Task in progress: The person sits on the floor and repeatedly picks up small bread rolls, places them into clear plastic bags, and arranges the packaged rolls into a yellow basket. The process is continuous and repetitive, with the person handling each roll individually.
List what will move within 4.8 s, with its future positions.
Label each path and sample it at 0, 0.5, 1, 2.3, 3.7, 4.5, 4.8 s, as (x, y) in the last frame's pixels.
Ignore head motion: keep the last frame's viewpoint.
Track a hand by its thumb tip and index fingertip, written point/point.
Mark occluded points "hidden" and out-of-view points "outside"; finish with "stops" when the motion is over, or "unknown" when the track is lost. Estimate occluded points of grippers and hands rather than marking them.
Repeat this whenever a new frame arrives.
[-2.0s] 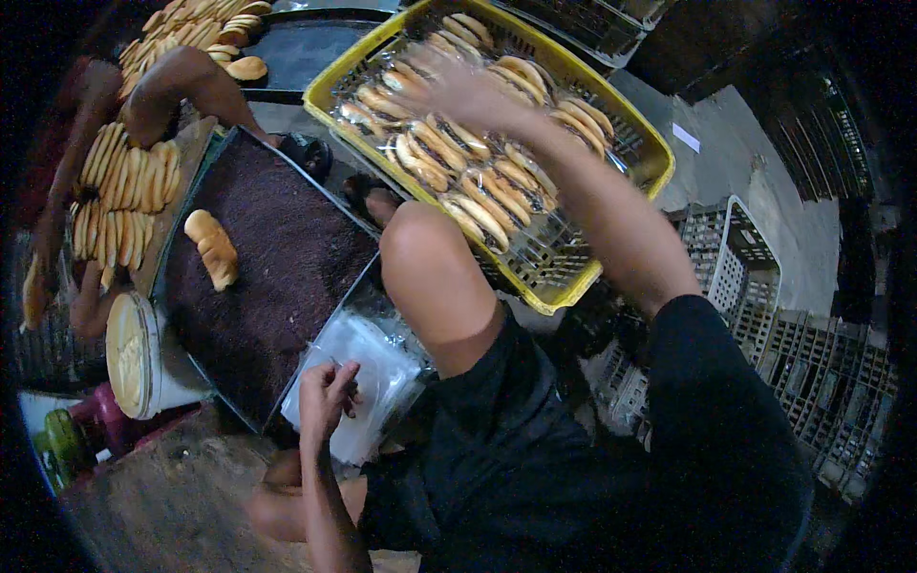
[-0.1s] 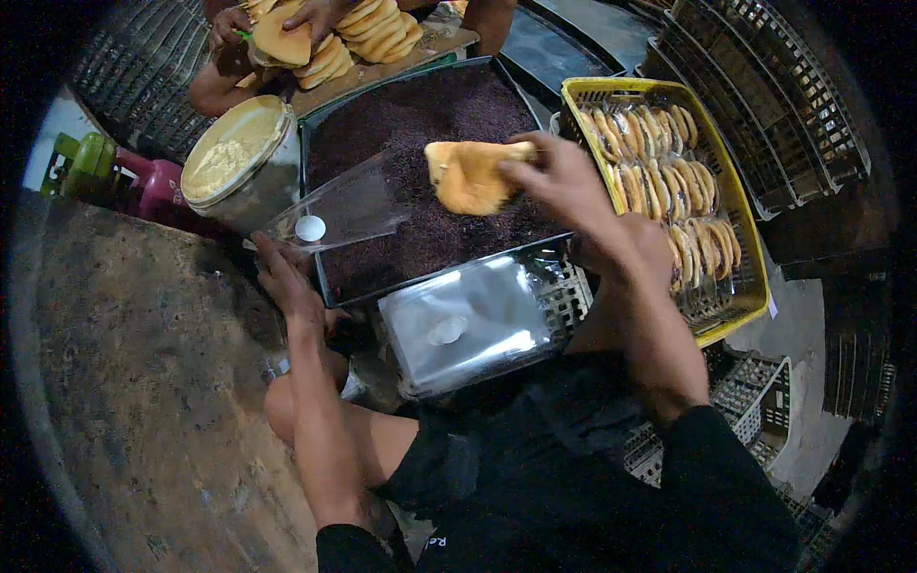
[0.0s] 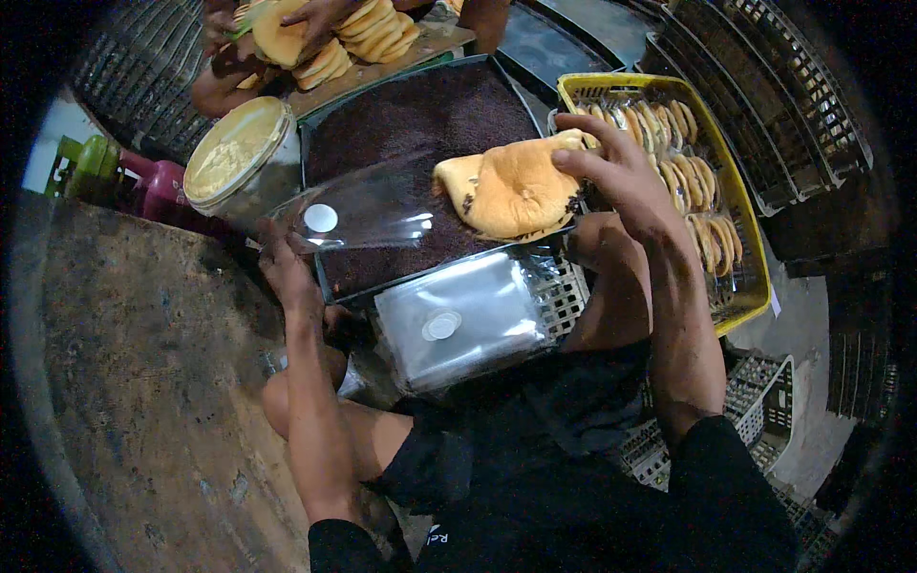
filled bread roll: (513, 186) (403, 178) (712, 242) (670, 298) stops
clear plastic bag: (355, 209) (401, 179) (716, 248) (670, 298) stops
filled bread roll: hidden hidden (430, 123) (430, 123) (429, 186) (684, 320) (697, 291)
clear plastic bag: hidden hidden (493, 317) (385, 192) (413, 192) (684, 320) (697, 291)
left hand: (261, 229)/(287, 226) (355, 209)/(380, 183) (533, 248)/(497, 263) (321, 194)/(333, 201) (360, 215)/(374, 188) (497, 302)/(461, 316) (478, 274)/(467, 293)
right hand: (541, 154)/(542, 125) (465, 191)/(472, 160) (699, 234)/(733, 205) (448, 171)/(461, 171) (481, 186)/(486, 141) (707, 284)/(742, 282) (539, 233)/(553, 198)

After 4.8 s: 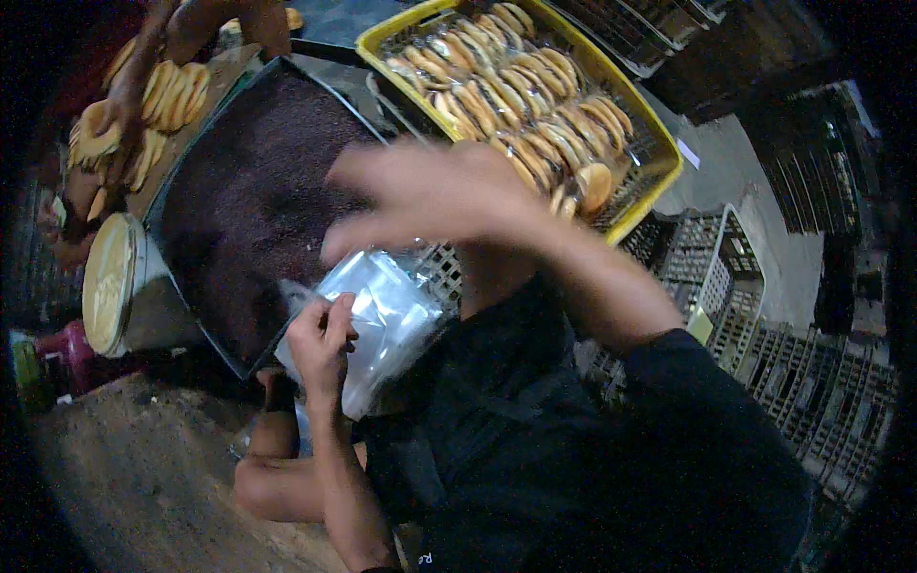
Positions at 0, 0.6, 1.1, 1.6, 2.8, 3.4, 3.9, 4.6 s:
filled bread roll: (593, 186) (593, 186) (593, 186) (593, 186) (593, 186) (593, 186) (593, 186) (614, 193)
clear plastic bag: (593, 186) (593, 186) (593, 186) (593, 186) (593, 186) (593, 186) (593, 186) (614, 193)
filled bread roll: hidden (227, 183) (227, 183) (250, 177) (264, 203) (643, 177) (615, 153) (623, 150)
clear plastic bag: (358, 318) (289, 268) (226, 290) (234, 285) (278, 193) (643, 177) (615, 154) (623, 150)
left hand: (343, 294)/(345, 314) (223, 293)/(241, 282) (187, 347)/(203, 332) (184, 351)/(198, 325) (246, 251)/(281, 207) (366, 295)/(344, 335) (370, 311)/(340, 346) (369, 302)/(337, 324)
right hand: (365, 233)/(368, 184) (324, 234)/(330, 236) (238, 207)/(252, 136) (261, 149)/(254, 122) (294, 226)/(273, 188) (632, 138)/(666, 126) (623, 130)/(659, 146) (622, 162)/(647, 148)

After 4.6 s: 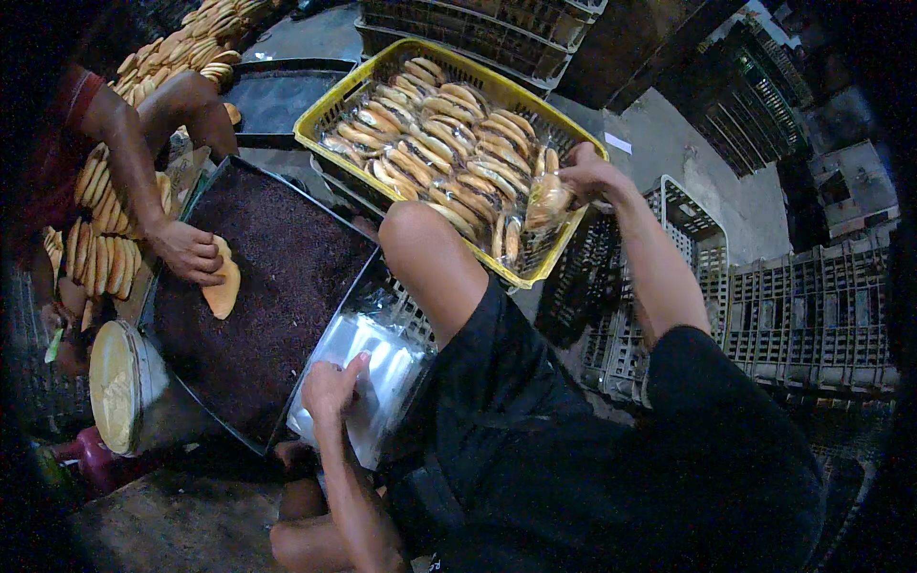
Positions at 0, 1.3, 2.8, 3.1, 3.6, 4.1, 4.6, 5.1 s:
filled bread roll: (546, 203) (516, 241) stops
clear plastic bag: (546, 203) (516, 241) stops
clear plastic bag: (546, 162) (555, 180) (543, 171) stops
filled bread roll: (221, 279) (221, 279) (221, 279) (221, 279) (221, 279) (265, 300) (267, 324) (263, 327)
clear plastic bag: (361, 375) (361, 375) (302, 379) (297, 350) (210, 432) (234, 382) (254, 362) (251, 340)
left hand: (357, 363)/(335, 389) (360, 362)/(334, 392) (299, 371)/(297, 389) (240, 384)/(262, 371) (213, 490)/(220, 456) (217, 461)/(225, 438) (209, 438)/(212, 409) (211, 423)/(203, 372)
right hand: (547, 174)/(568, 152) (561, 173)/(572, 140) (304, 362)/(298, 327) (327, 310)/(332, 310) (218, 303)/(227, 250) (285, 292)/(286, 266) (278, 271)/(274, 247) (280, 287)/(268, 259)

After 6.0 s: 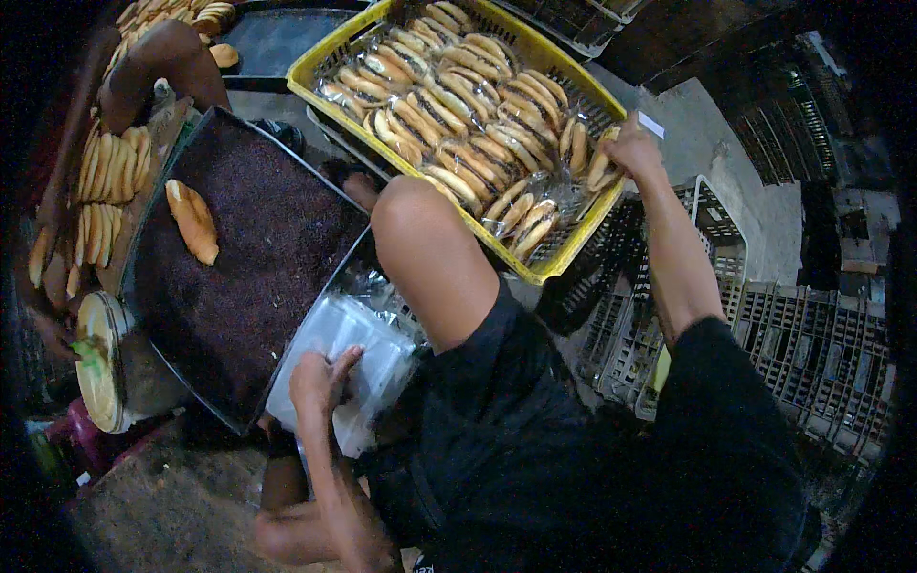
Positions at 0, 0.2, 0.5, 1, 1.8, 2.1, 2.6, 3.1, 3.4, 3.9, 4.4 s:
filled bread roll: (192, 221) (192, 221) (192, 221) (192, 221) (247, 335) (223, 333) (197, 276) (195, 301) (187, 323) (261, 114) hidden
clear plastic bag: (344, 365) (342, 363) (245, 324) (209, 377) (231, 330) (223, 332) (226, 265) (213, 296) (205, 317) (271, 109) hidden
white plastic basket with yellow sheet: (695, 265) (695, 265) (695, 265) (695, 265) (695, 265) (695, 265) (677, 292) (631, 240) (533, 130) (486, 102) (486, 102)
left hand: (354, 345)/(336, 378) (335, 352)/(337, 381) (272, 365)/(304, 354) (188, 440)/(204, 414) (184, 418)/(187, 364) (210, 393)/(213, 345) (189, 319)/(185, 291) (188, 334)/(183, 311) (185, 344)/(183, 324) (244, 248)/(279, 245) (341, 349)/(343, 367)
right hand: (596, 123)/(623, 101) (374, 176)/(389, 132) (288, 308)/(296, 306) (219, 237)/(229, 200) (264, 274)/(280, 255) (245, 360)/(229, 330) (653, 289)/(671, 293) (611, 348)/(632, 327) (494, 200)/(512, 177) (324, 139)/(295, 56) (265, 221)/(263, 176)

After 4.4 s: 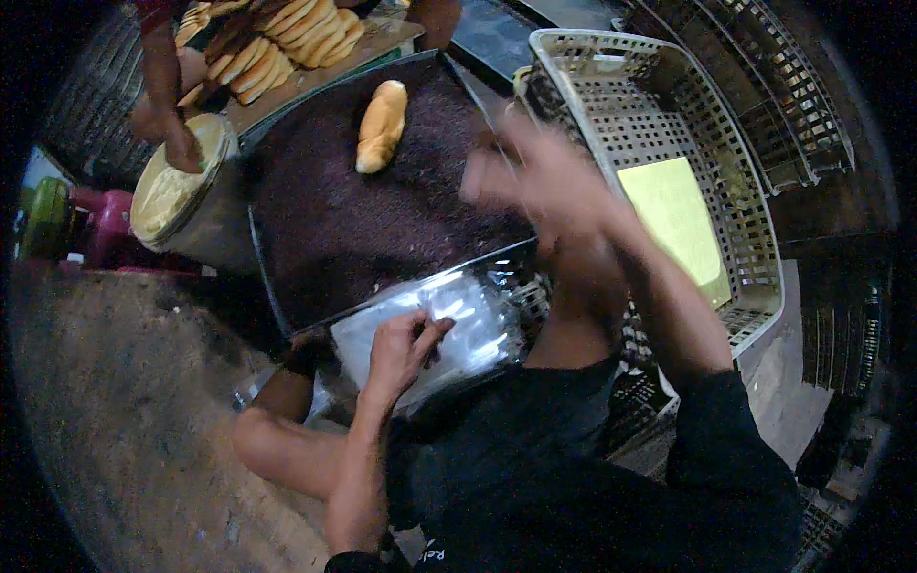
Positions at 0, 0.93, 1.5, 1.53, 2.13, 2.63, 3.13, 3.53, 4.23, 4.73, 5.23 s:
filled bread roll: (381, 126) (382, 132) (481, 217) (474, 216) (337, 235) (608, 88) (598, 100) stops
clear plastic bag: (418, 332) (233, 303) (297, 255) (307, 248) (338, 237) (609, 88) (598, 100) stops
filled bread roll: hidden hidden hidden hidden hidden hidden (373, 129) (373, 129) (478, 166) (384, 230) (349, 240)
clear plastic bag: hidden hidden hidden hidden hidden (416, 333) (404, 252) (381, 255) (313, 225) (354, 225) (356, 235)
left hand: (449, 322)/(432, 338) (219, 343)/(243, 311) (227, 307)/(252, 270) (228, 301)/(254, 262) (295, 272)/(323, 243) (459, 348)/(415, 345) (432, 295)/(449, 308) (292, 253)/(313, 260) (223, 272)/(251, 242) (290, 265)/(292, 226) (296, 308)/(353, 239)
right hand: (485, 177)/(495, 138) (388, 154)/(412, 142) (530, 181)/(515, 153) (548, 173)/(526, 143) (402, 253)/(395, 227) (611, 81)/(627, 53) (459, 274)/(456, 270) (453, 202)/(445, 226) (539, 113)/(521, 104) (449, 194)/(456, 161) (382, 283)/(364, 251)

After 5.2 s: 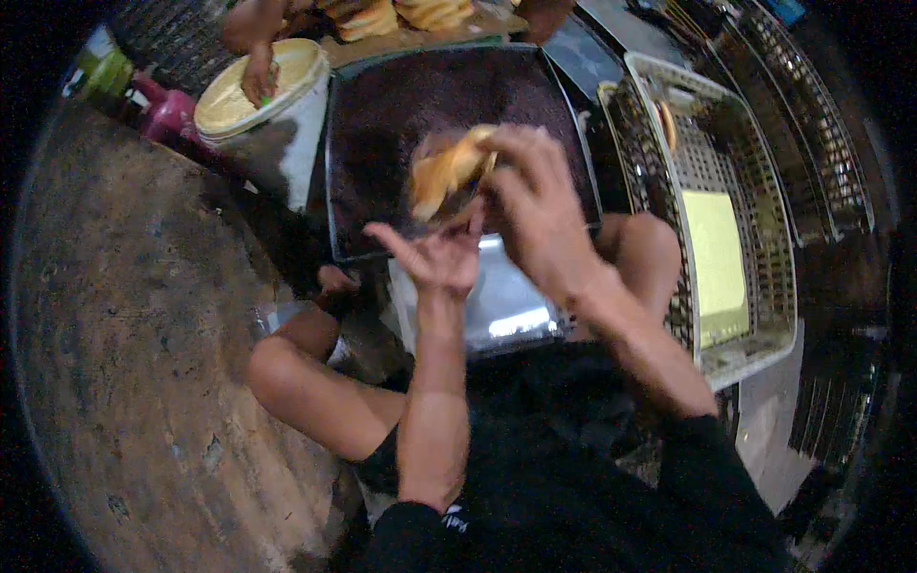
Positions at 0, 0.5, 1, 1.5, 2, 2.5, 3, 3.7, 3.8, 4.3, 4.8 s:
filled bread roll: (450, 172) (551, 157) (489, 170) (455, 174) (656, 141) (681, 129) stops
clear plastic bag: (447, 176) (534, 161) (465, 173) (439, 173) (649, 139) (681, 129) stops
filled bread roll: hidden hidden hidden (493, 91) (493, 91) (493, 91) (493, 91) (493, 91) (484, 74) (515, 134) (534, 156)
clear plastic bag: hidden hidden hidden hidden (505, 272) (471, 291) (531, 194) (369, 163) (354, 176) (384, 176) (476, 168)
left hand: (364, 231)/(435, 184) (474, 160)/(528, 135) (433, 157)/(449, 149) (404, 179)/(425, 164) (632, 166)/(615, 157) (526, 294)/(497, 309) (456, 179)/(486, 189) (305, 192)/(326, 195) (300, 210)/(319, 210) (296, 195)/(318, 183) (425, 181)/(419, 154)
right hand: (491, 205)/(485, 171) (617, 167)/(624, 149) (641, 193)/(670, 143) (578, 221)/(634, 148) (680, 176)/(695, 119) (617, 126)/(619, 106) (612, 216)/(599, 212) (471, 121)/(507, 91) (475, 112)/(503, 86) (554, 144)/(572, 106) (539, 174)/(550, 130)

